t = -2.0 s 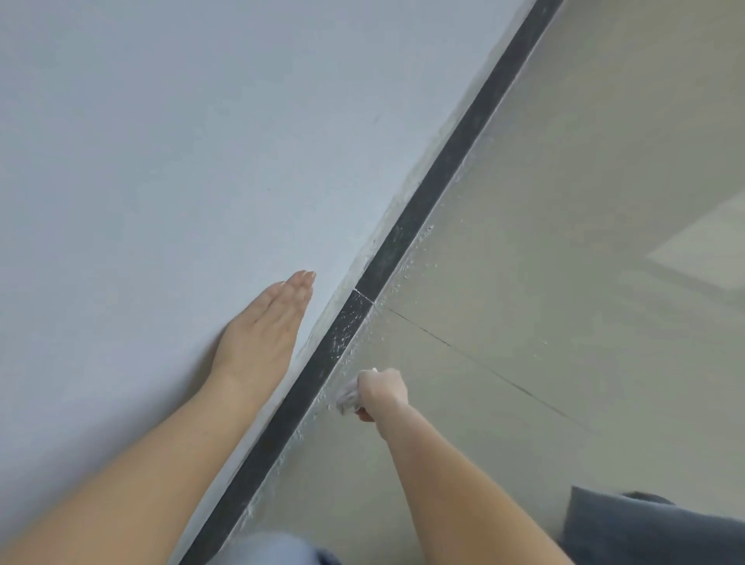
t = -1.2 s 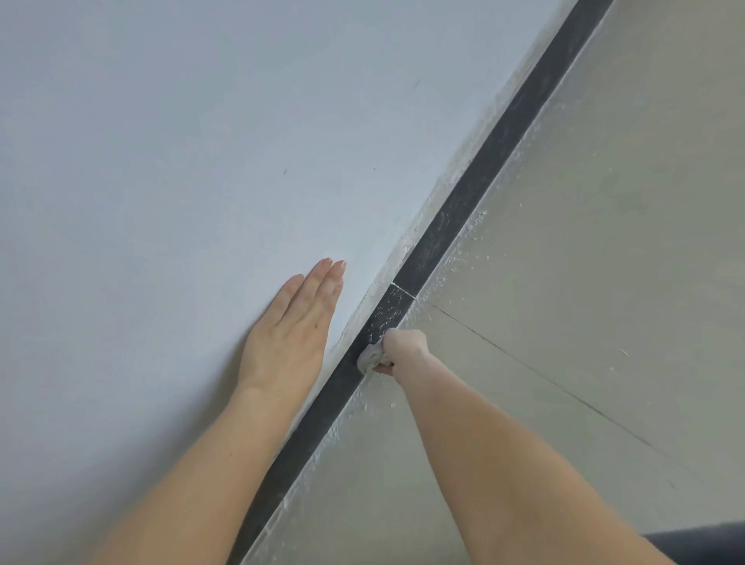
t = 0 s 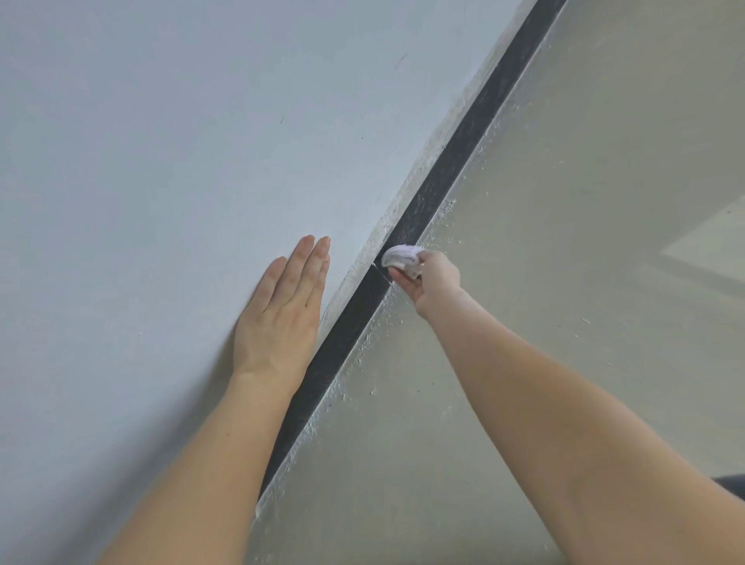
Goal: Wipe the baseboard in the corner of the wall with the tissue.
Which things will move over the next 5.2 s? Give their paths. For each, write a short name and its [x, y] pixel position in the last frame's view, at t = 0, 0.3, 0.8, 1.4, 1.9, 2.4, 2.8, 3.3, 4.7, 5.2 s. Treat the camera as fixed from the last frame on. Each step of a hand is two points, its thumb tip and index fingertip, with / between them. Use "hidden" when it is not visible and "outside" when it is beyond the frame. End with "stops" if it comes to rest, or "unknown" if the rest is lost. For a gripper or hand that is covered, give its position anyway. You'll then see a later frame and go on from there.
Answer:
crumpled white tissue: [402, 259] [342, 363] [410, 249] [322, 386] [431, 220] [418, 290] [381, 302] [453, 183] [384, 291] [464, 167]
left hand: [293, 310]/[330, 247] [295, 306]/[328, 249] [289, 319]/[328, 249] [285, 310]/[327, 251] [328, 274]/[351, 208] [371, 249]/[386, 197] [367, 263]/[389, 215] [383, 229]/[381, 182] unknown
right hand: [412, 259]/[405, 255] [352, 350]/[347, 352] [419, 253]/[411, 249] [333, 383]/[327, 377] [431, 200]/[430, 202] [425, 278]/[422, 287] [383, 299]/[373, 304] [461, 178]/[453, 179] [391, 284]/[389, 278] [475, 163]/[471, 167]

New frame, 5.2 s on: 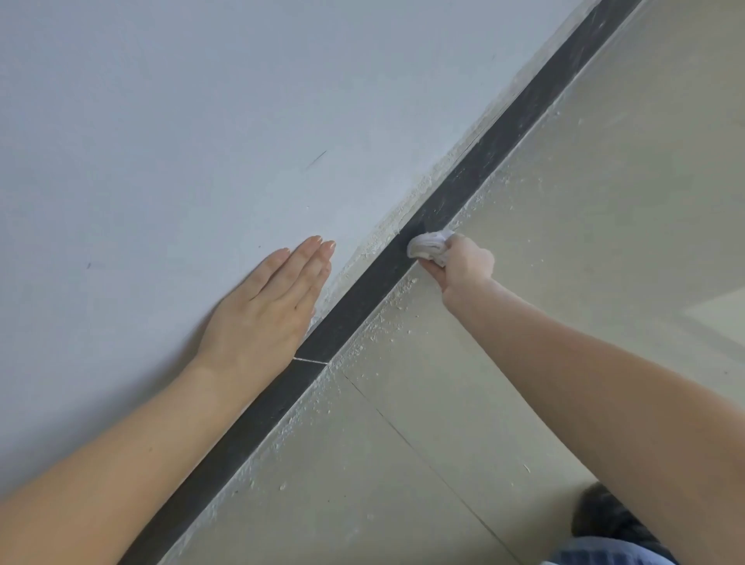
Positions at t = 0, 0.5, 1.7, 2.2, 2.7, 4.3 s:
crumpled white tissue: [430, 246] [366, 309] [460, 183] [382, 298] [510, 168] [540, 128]
left hand: [307, 300]/[323, 245] [374, 217]/[404, 156] [370, 213]/[384, 156] [414, 179]/[424, 126] [433, 158]/[438, 107] [491, 106]/[497, 57]
right hand: [439, 246]/[440, 244] [374, 300]/[372, 297] [475, 170]/[474, 169] [392, 289]/[385, 292] [516, 175]/[513, 174] [554, 125]/[544, 130]

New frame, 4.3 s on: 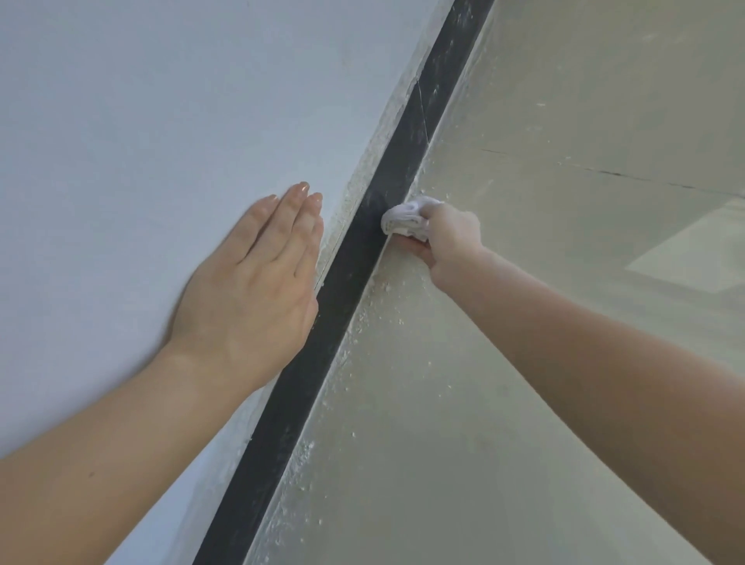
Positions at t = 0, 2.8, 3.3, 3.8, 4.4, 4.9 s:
crumpled white tissue: [406, 218] [485, 111] [361, 293] [438, 164] [385, 181] [355, 335]
left hand: [310, 265]/[301, 196] [346, 108]/[357, 83] [317, 152]/[352, 71] [303, 162]/[353, 56] [316, 138]/[359, 69] [314, 145]/[368, 76]
right hand: [419, 215]/[413, 216] [489, 95]/[499, 104] [366, 285]/[355, 299] [452, 155]/[445, 160] [396, 174]/[381, 179] [363, 319]/[357, 329]

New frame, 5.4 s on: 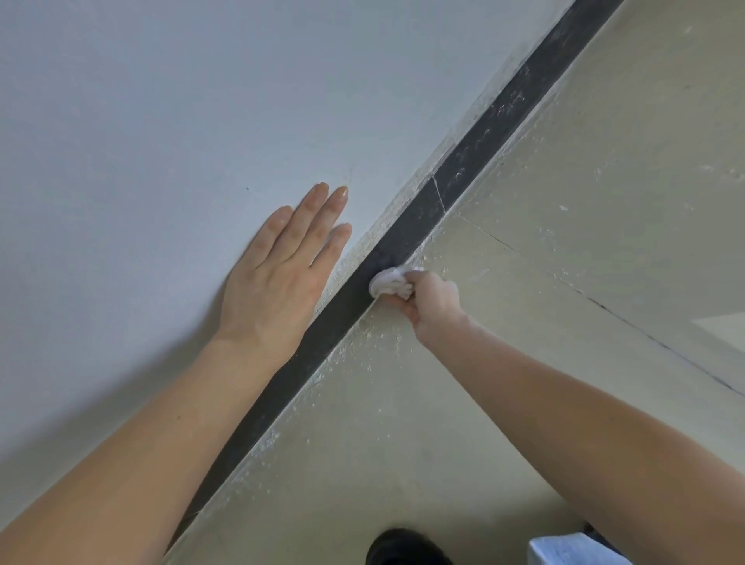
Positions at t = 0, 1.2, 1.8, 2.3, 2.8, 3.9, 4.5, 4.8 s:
crumpled white tissue: [392, 283] [385, 288] [481, 153] [429, 232] [421, 257] [260, 446] [364, 307] [501, 164]
left hand: [287, 277]/[336, 208] [289, 271]/[341, 220] [304, 271]/[342, 206] [352, 229]/[376, 166] [362, 223]/[394, 166] [139, 409]/[203, 342] [278, 323]/[314, 267] [394, 197]/[431, 134]
right hand: [403, 278]/[396, 275] [398, 281]/[388, 287] [487, 157]/[476, 150] [440, 214]/[437, 212] [431, 246]/[426, 249] [267, 443]/[264, 447] [375, 303]/[362, 301] [515, 155]/[503, 158]

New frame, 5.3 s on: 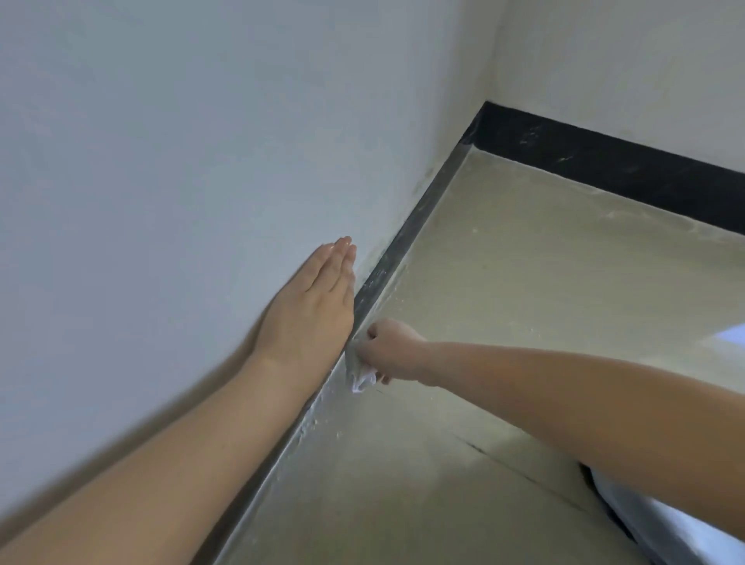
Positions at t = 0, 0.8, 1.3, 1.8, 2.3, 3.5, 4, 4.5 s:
crumpled white tissue: [361, 366] [377, 330] [373, 286] [420, 237] [387, 282] [417, 240] [409, 232] [454, 188]
left hand: [349, 298]/[368, 248] [380, 228]/[372, 207] [370, 239]/[381, 204] [384, 221]/[388, 202] [402, 207]/[396, 191] [402, 199]/[423, 167] [397, 204]/[427, 165] [410, 196]/[431, 163]
right hand: [364, 347]/[366, 362] [385, 320]/[375, 326] [381, 282]/[370, 286] [426, 231]/[414, 237] [394, 272]/[388, 269] [425, 235]/[413, 235] [413, 228]/[410, 224] [465, 180]/[455, 185]

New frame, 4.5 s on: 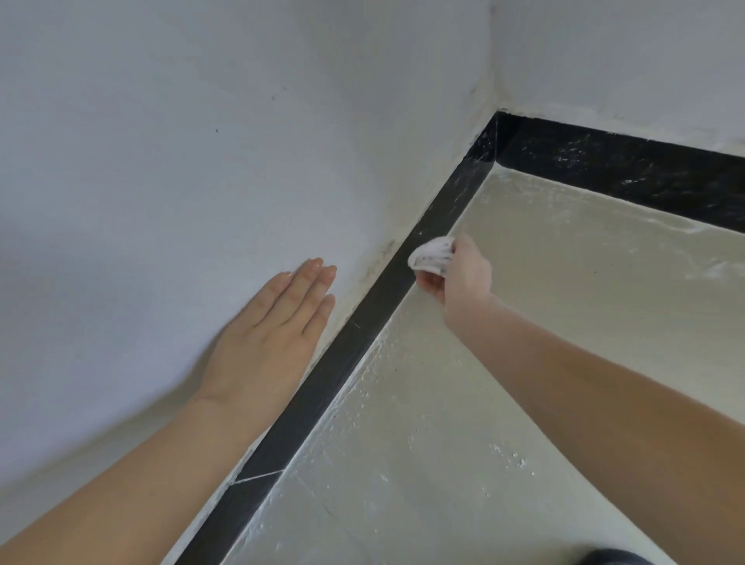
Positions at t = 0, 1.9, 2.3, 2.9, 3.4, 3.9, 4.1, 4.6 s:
crumpled white tissue: [432, 256] [434, 228] [493, 176] [472, 189] [493, 154] [491, 144] [511, 138] [491, 169]
left hand: [304, 330]/[340, 278] [390, 208]/[421, 166] [417, 196]/[440, 149] [448, 176]/[469, 133] [448, 169]/[475, 112] [453, 166]/[472, 103] stops
right hand: [446, 245]/[434, 250] [438, 221]/[434, 214] [502, 150]/[505, 143] [483, 181]/[479, 186] [491, 164]/[483, 150] [488, 150]/[486, 131] [504, 146]/[502, 133] [486, 176]/[487, 156]

